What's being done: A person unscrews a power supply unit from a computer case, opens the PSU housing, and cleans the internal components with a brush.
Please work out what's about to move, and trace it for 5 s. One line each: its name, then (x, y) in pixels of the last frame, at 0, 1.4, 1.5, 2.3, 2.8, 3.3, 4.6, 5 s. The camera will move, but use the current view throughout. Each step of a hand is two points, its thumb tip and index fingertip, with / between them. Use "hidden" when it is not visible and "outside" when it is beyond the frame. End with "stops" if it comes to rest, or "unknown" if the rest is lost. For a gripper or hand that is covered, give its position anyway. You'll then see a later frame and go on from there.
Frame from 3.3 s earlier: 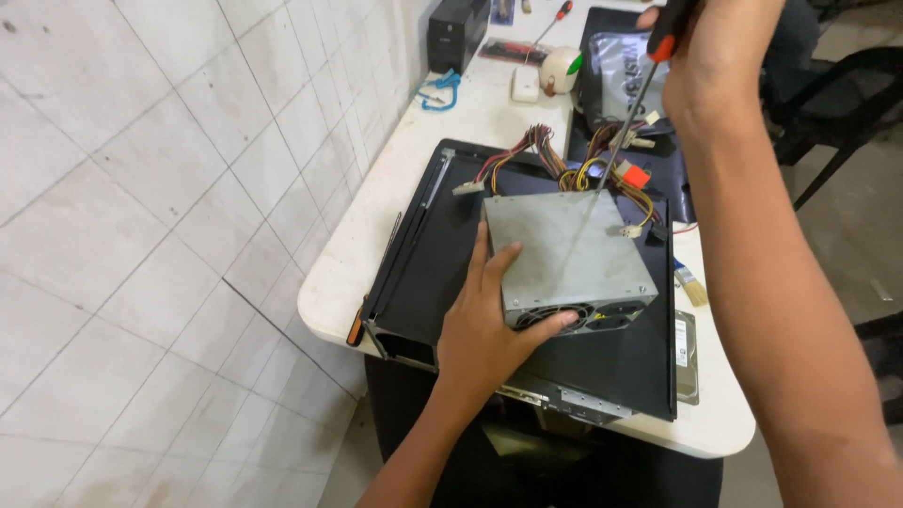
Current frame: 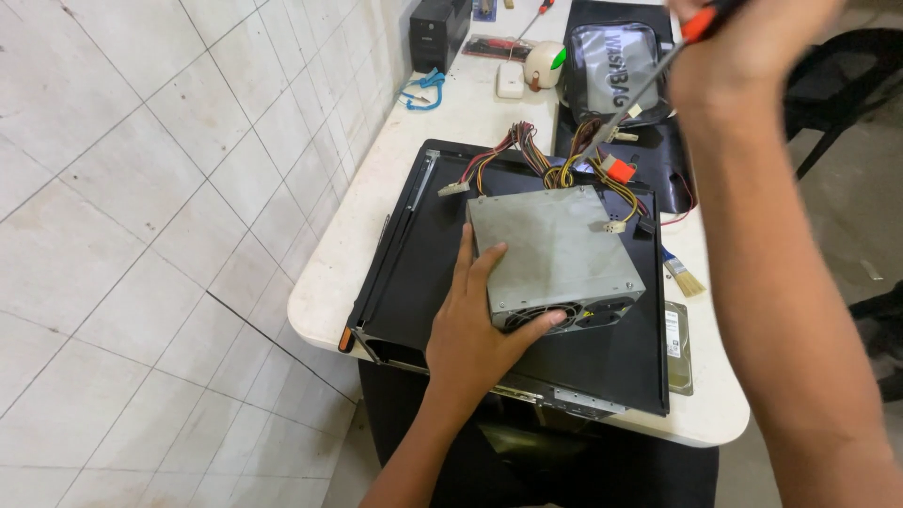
large black and red screwdriver: (680, 48) (642, 376) (642, 376) (642, 376) (642, 376) (642, 376) (866, 228) (821, 214)
left hand: (560, 316)/(506, 248) (552, 319)/(457, 231) (548, 318)/(455, 229) (546, 322)/(457, 229) (504, 281)/(457, 232) (533, 299)/(459, 226) (507, 304)/(453, 228) (523, 316)/(469, 231)
right hand: outside (585, 295)/(596, 250) (582, 297)/(598, 251) (604, 290)/(610, 250) (624, 279)/(607, 242) (637, 269)/(610, 245) outside/(899, 190) outside/(814, 183)

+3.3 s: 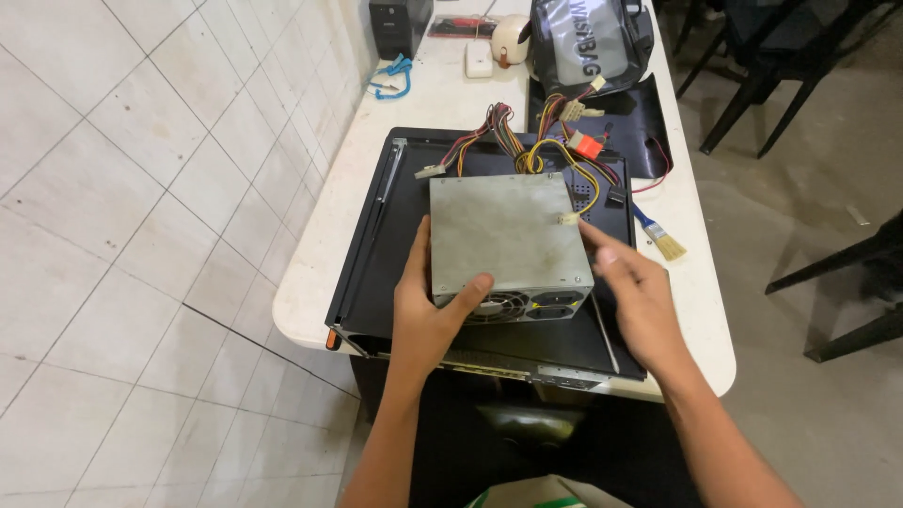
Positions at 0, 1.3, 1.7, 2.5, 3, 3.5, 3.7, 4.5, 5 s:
large black and red screwdriver: (604, 333) (805, 177) (760, 168) (700, 210) (710, 225) (665, 143) (659, 127) (655, 137) (655, 144)
left hand: (500, 280)/(426, 214) (476, 288)/(417, 217) (494, 298)/(433, 217) (496, 295)/(461, 242) (496, 296)/(458, 242) (495, 296)/(457, 243) (494, 295)/(457, 243) (578, 290)/(589, 265) (573, 291)/(589, 267)
right hand: (607, 240)/(580, 219) outside/(836, 135) (860, 134)/(754, 136) (703, 222)/(686, 178) (693, 222)/(697, 208) (711, 78)/(678, 59) (733, 69)/(634, 77) (727, 69)/(644, 79) (741, 64)/(624, 76)

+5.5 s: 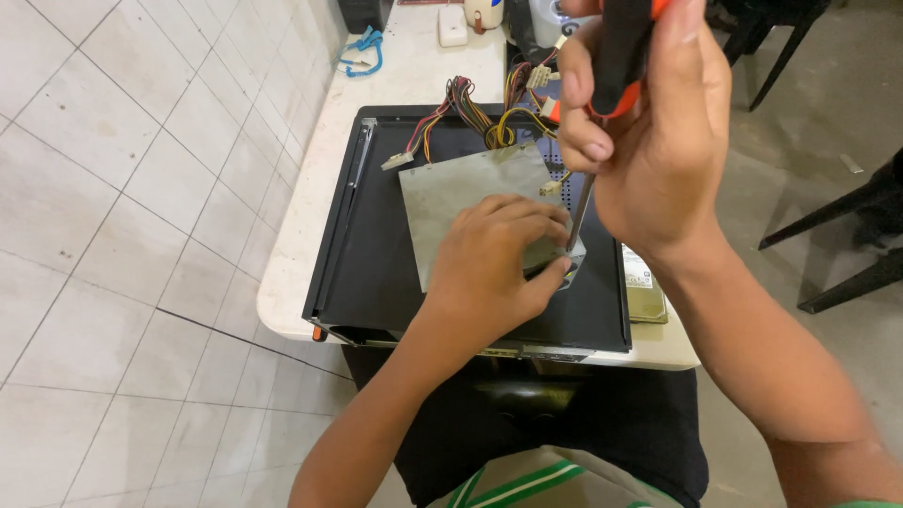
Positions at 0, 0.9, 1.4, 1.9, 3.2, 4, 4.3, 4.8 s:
large black and red screwdriver: (611, 107) (637, 122) (654, 116) (794, 204) hidden (380, 178) (369, 197) (387, 165)
left hand: (564, 261)/(564, 248) (565, 262)/(566, 247) (568, 262)/(561, 252) (565, 256)/(570, 256) (369, 275)/(374, 267) (433, 297)/(422, 274) stops
right hand: (690, 7)/(571, 14) (712, 35)/(642, 6) (735, 21)/(664, 1) outside/(875, 158) unknown

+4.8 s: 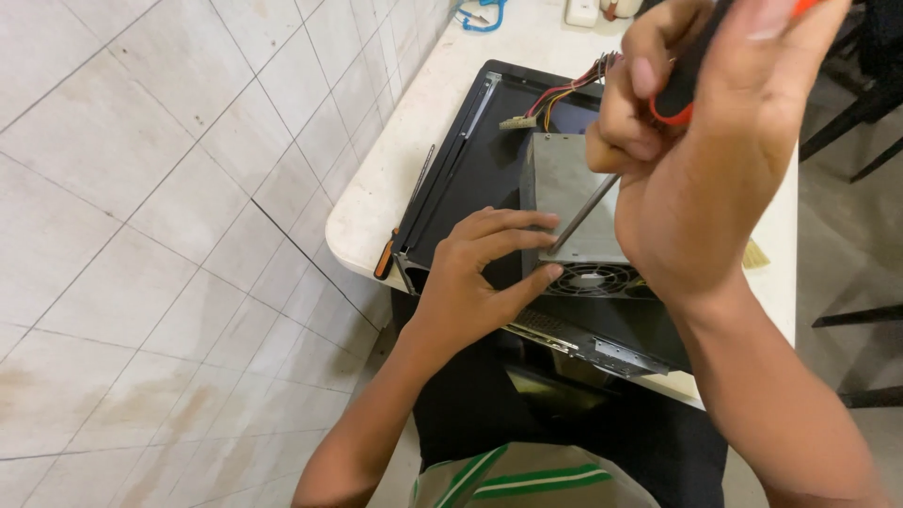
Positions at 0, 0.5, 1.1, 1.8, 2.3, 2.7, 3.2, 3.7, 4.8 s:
grey power supply unit with cables: (593, 209) (588, 211) (615, 218) (591, 208) (591, 212) (590, 209) (591, 214) (589, 256) (597, 224)
large black and red screwdriver: (672, 107) (672, 99) (579, 140) (675, 111) (659, 117) (655, 110) (616, 109) (596, 140) (658, 136)
right hand: (766, 1)/outside outside/(671, 10) (646, 40)/(562, 102) (801, 53)/(691, 63) (763, 72)/(667, 101) (738, 5)/(665, 76) outside/(615, 87) (684, 29)/(567, 82) (769, 93)/(644, 124)

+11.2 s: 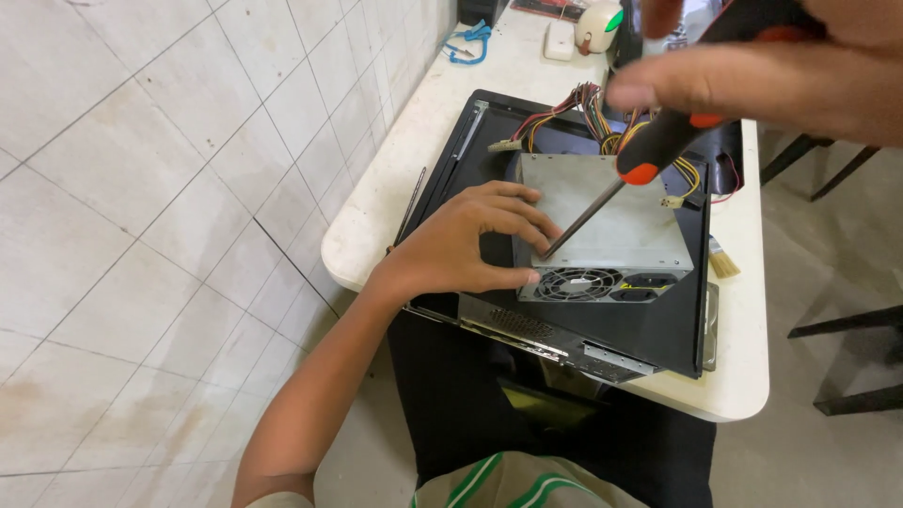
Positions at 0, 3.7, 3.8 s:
left hand: (539, 282)/(549, 256) (487, 207)/(491, 199) (456, 224)/(459, 219)

